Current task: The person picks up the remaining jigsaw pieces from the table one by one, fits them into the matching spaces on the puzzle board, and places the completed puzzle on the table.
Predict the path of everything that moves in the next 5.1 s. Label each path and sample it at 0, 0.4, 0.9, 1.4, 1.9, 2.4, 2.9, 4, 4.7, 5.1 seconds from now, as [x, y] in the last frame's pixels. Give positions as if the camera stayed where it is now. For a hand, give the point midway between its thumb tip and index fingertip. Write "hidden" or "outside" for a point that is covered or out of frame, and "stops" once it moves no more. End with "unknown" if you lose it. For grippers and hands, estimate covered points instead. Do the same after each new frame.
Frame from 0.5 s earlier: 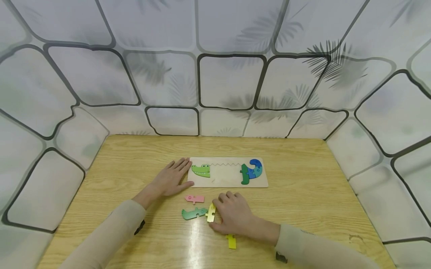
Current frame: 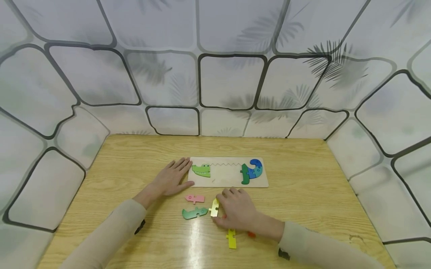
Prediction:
short yellow puzzle piece: [215, 208] [216, 204] [217, 200] [217, 196] [216, 191] [215, 186] [217, 180] [217, 174] stops
right hand: [216, 207] [217, 205] [218, 200] [217, 196] [216, 191] [215, 185] [216, 181] [216, 174] stops

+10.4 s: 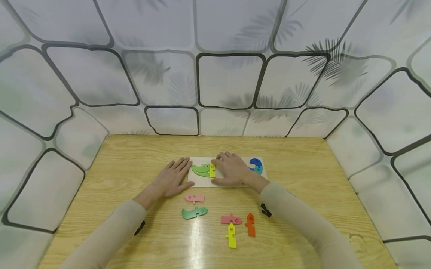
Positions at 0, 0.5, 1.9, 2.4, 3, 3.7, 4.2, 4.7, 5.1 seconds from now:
right hand: [211, 170] [210, 174] [208, 191] [207, 198] [204, 205] [200, 212] [201, 212] stops

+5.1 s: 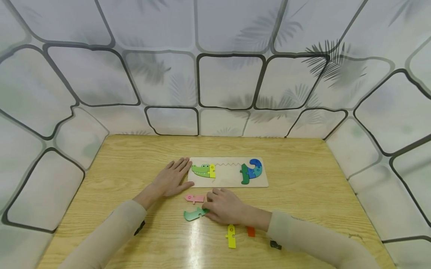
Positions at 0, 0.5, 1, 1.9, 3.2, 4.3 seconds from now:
green crocodile front-leg puzzle piece: [196, 214] [201, 215] [203, 216] [204, 216] [209, 211] [213, 211]
right hand: [204, 212] [209, 212] [210, 211] [209, 212] [212, 205] [211, 206]

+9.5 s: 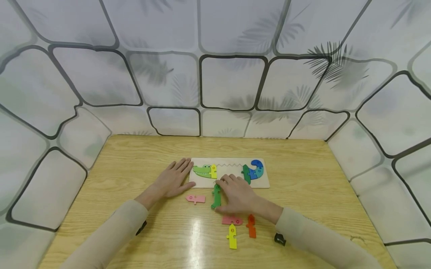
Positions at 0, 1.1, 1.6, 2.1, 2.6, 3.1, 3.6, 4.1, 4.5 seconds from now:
green crocodile front-leg puzzle piece: [217, 197] [219, 188] [220, 184] [221, 181] [220, 178] [221, 176] stops
right hand: [215, 195] [217, 186] [218, 182] [218, 179] [217, 177] stops

